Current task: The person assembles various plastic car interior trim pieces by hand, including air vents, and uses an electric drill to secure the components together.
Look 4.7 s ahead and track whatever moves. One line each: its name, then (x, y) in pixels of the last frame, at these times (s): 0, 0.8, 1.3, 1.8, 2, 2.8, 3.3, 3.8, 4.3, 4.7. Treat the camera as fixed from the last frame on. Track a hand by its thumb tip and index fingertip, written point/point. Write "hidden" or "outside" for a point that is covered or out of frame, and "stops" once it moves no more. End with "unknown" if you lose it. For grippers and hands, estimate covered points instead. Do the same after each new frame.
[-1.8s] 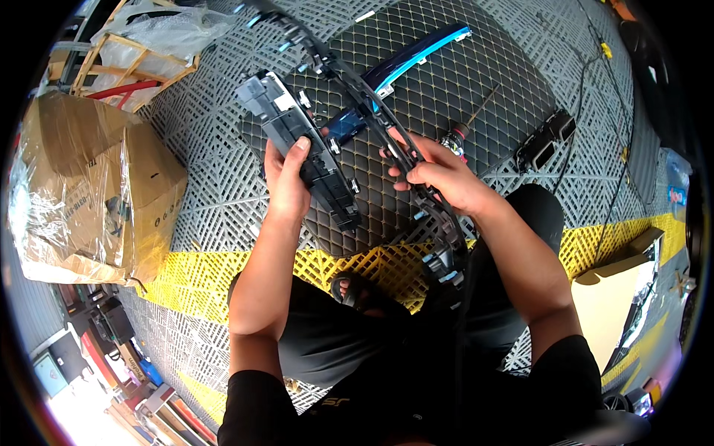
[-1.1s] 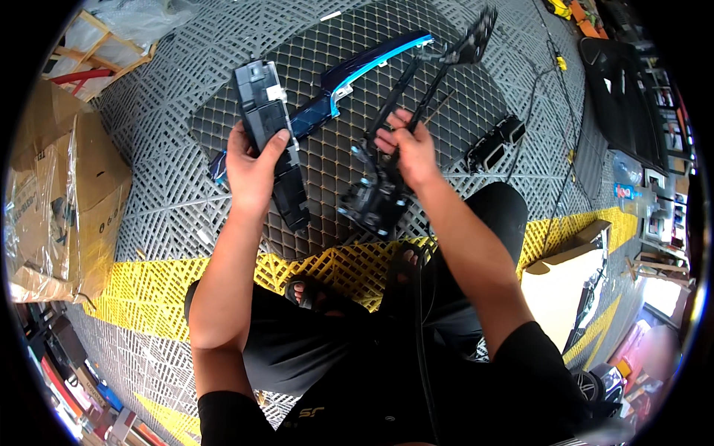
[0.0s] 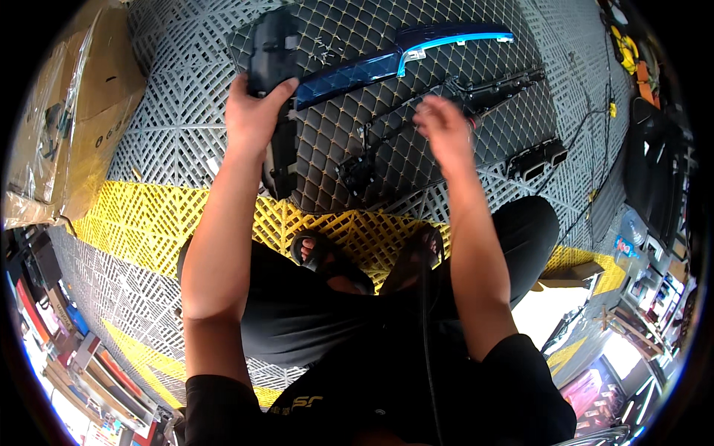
black climate control panel with three knobs: (274, 100) (483, 109) (559, 158) (519, 125) (507, 121) (338, 95) (332, 102) (296, 158) stops
long glossy dashboard trim with blue wrap and white backing: (390, 61) (390, 61) (392, 60) (381, 37) (354, 16) (126, 16) hidden (94, 22) (170, 5) (248, 70)
left hand: (293, 84)/(259, 76) (462, 107)/(447, 78) (370, 83)/(381, 49) (341, 59)/(367, 20) (301, 36)/outside (160, 151)/(145, 16) (81, 263)/(89, 101) (109, 277)/(162, 62) (61, 230)/outside (96, 65)/outside
right hand: (423, 109)/(424, 98) (465, 123)/(468, 101) (580, 145)/(557, 127) (516, 123)/(517, 119) (503, 115)/(504, 113) (315, 94)/(340, 88) (312, 105)/(340, 96) unknown

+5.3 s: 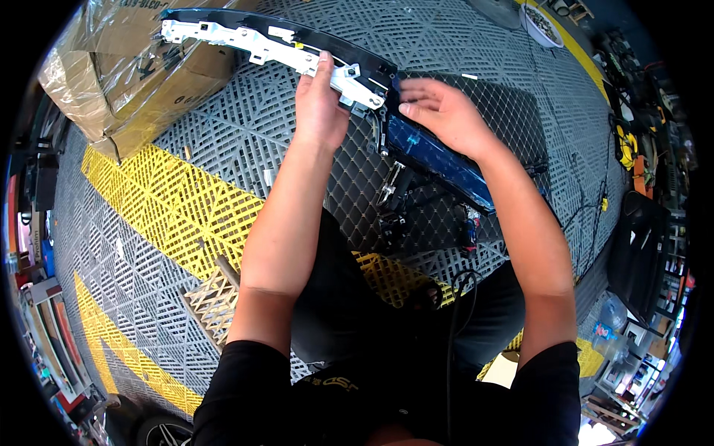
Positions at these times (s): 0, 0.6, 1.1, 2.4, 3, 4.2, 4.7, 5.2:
long glossy dashboard trim with blue wrap and white backing: (387, 109) (379, 116) (375, 119) (322, 139) (331, 142) (340, 138) (356, 142) (327, 136)
wide piece of blue protective film: hidden hidden hidden (394, 193) (397, 190) (391, 182) (402, 185) (424, 190)
left hand: (321, 55)/(336, 55) (316, 57)/(332, 62) (321, 53)/(339, 60) (255, 71)/(255, 76) (271, 70)/(274, 74) (250, 75)/(284, 76) (288, 70)/(297, 76) (263, 69)/(263, 78)
right hand: (402, 108)/(400, 89) (395, 90)/(389, 90) (385, 84)/(378, 83) (367, 140)/(352, 127) (342, 137)/(332, 131) (360, 133)/(351, 123) (382, 142)/(388, 141) (480, 194)/(480, 190)

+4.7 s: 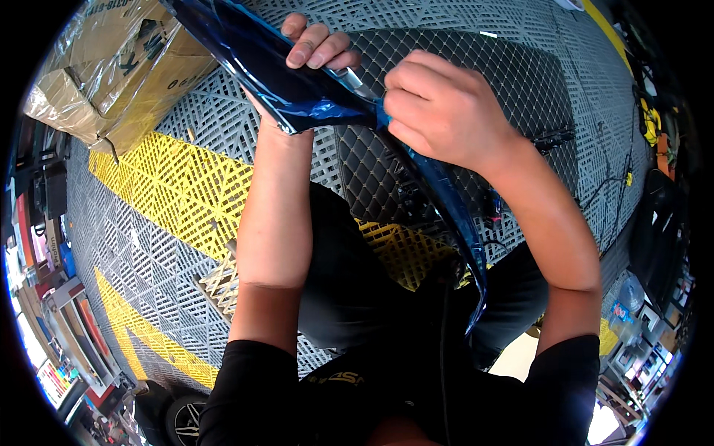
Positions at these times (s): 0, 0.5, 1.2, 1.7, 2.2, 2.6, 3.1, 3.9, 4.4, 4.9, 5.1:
long glossy dashboard trim with blue wrap and white backing: (363, 111) (328, 105) (300, 92) (289, 106) (297, 92) (298, 95) (296, 88) (261, 93) (290, 92) (329, 83) (314, 91)
wide piece of blue protective film: (422, 162) (447, 163) (507, 193) (556, 326) (563, 300) hidden hidden hidden hidden hidden hidden
thin strip of blue protective film: hidden hidden hidden (420, 213) (428, 209) (453, 207) (489, 220) hidden hidden hidden hidden
left hand: (270, 35)/(280, 41) (241, 39)/(242, 50) (216, 44)/(217, 57) (214, 51)/(211, 63) (222, 34)/(220, 45) (224, 30)/(218, 49) (221, 34)/(214, 49) (189, 43)/(187, 62) (211, 38)/(212, 54) (250, 25)/(277, 17) (249, 30)/(281, 23)
right hand: (394, 109)/(402, 109) (511, 169)/(511, 165) (593, 229)/(594, 225) (600, 326)/(599, 331) (589, 240)/(590, 225) (458, 216)/(459, 212) (517, 226)/(522, 227) (598, 262)/(602, 265) (599, 274)/(604, 266) unknown

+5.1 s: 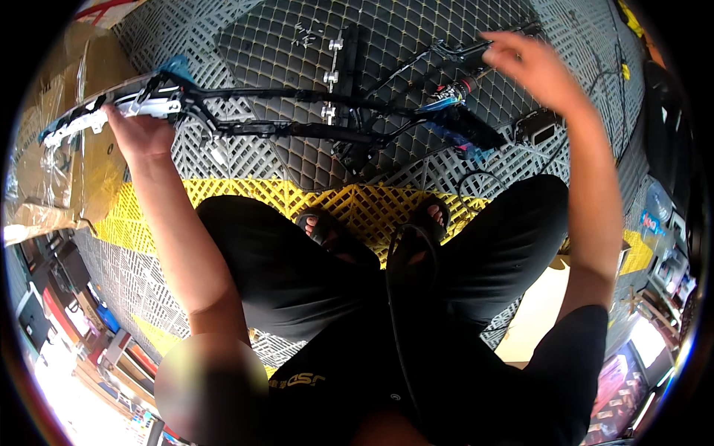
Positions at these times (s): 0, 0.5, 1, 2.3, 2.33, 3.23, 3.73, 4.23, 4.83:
black climate control panel with three knobs: (344, 76) (344, 76) (344, 76) (344, 76) (344, 76) (369, 64) (400, 5) (166, 28) (205, 60)
long glossy dashboard trim with blue wrap and white backing: (195, 103) (242, 63) (232, 58) (231, 37) (227, 38) (185, 45) (186, 44) (190, 53) (181, 57)
thin strip of blue protective film: hidden hidden hidden (551, 158) (535, 148) (438, 159) hidden hidden hidden
left hand: (111, 99)/(138, 70) (156, 55)/(176, 45) (152, 58)/(164, 54) (148, 66)/(156, 65) (149, 66)/(156, 66) (120, 99)/(131, 90) (114, 102)/(127, 84) stops
right hand: (514, 62)/(505, 42) (489, 75)/(492, 49) (475, 66)/(474, 43) (433, 132)/(432, 117) (435, 140)/(434, 124) (396, 67)/(393, 59) (494, 57)/(488, 11) (342, 10)/outside (355, 27)/outside

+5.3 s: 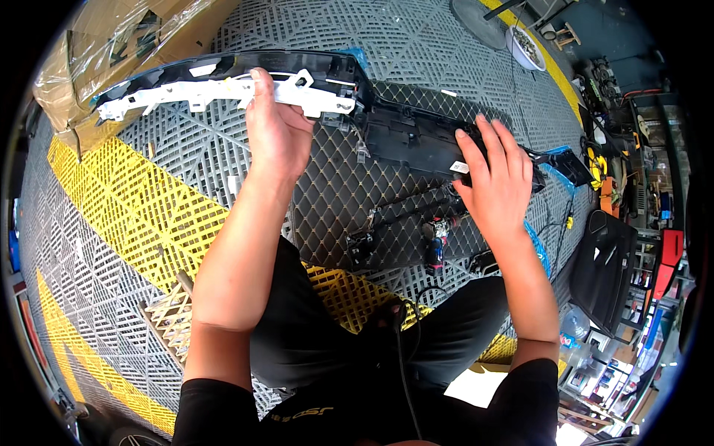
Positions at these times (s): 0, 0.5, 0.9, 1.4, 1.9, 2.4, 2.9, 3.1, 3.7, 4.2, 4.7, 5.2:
black climate control panel with three knobs: (430, 145) (440, 156) (461, 169) (457, 175) (462, 184) (450, 181) (438, 165) (466, 174) (493, 195) (529, 211) (488, 187) (481, 186)
long glossy dashboard trim with blue wrap and white backing: (366, 106) (390, 114) (389, 123) (365, 118) (374, 120) (364, 114) (336, 99) (355, 102) (387, 128) (411, 134) (381, 116) (362, 121)
thin strip of blue protective film: (538, 248) (536, 249) (540, 260) (523, 265) (540, 246) (542, 256) (486, 276) (463, 283) (487, 268) (509, 269) (479, 271) (463, 270)
left hand: (254, 71)/(288, 61) (302, 92)/(333, 70) (372, 156)/(372, 95) (400, 182)/(388, 108) (394, 174)/(387, 106) (387, 157)/(386, 108) (349, 129)/(347, 86) (348, 133)/(350, 86) (347, 165)/(350, 100) unknown
right hand: (465, 178)/(461, 131) (464, 189)/(469, 144) (471, 194)/(481, 153) (442, 203)/(466, 155) (444, 206)/(481, 157) (437, 203)/(474, 157) (526, 236)/(511, 234) (512, 220)/(495, 184) (537, 223)/(529, 178) (556, 241)/(547, 191) (535, 227)/(518, 173) (497, 209)/(496, 175)

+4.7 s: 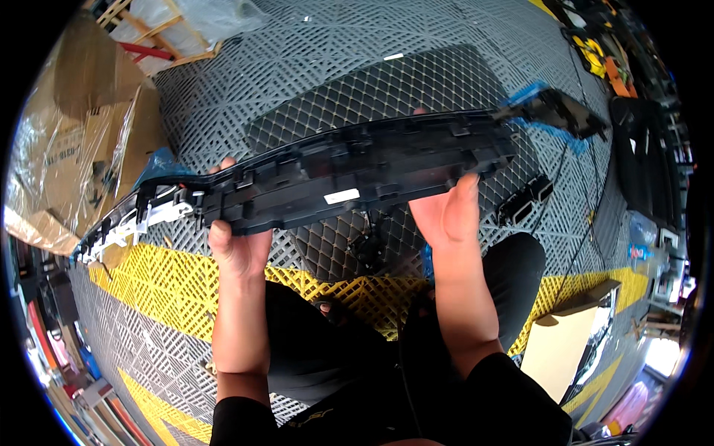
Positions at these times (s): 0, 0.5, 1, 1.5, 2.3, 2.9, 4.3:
black climate control panel with three knobs: (346, 178) (347, 178) (348, 162) (369, 174) (294, 141) (304, 138) (376, 161)
long glossy dashboard trim with blue wrap and white backing: (201, 192) (204, 197) (215, 193) (228, 229) (205, 179) (227, 159) (323, 182)
thin strip of blue protective film: (427, 261) (411, 264) (383, 253) (392, 241) (457, 254) (478, 258) hidden
left hand: (215, 229)/(216, 162) (228, 236)/(221, 162) (247, 226)/(236, 155) (284, 277)/(242, 182) (221, 166)/(224, 164) (233, 153)/(238, 149) (330, 172)/(334, 174)
right hand: (480, 176)/(441, 114) (421, 178)/(417, 132) (427, 158)/(378, 114) (481, 155)/(428, 95) (391, 233)/(394, 214) (403, 218)/(408, 202) (518, 237)/(525, 225)

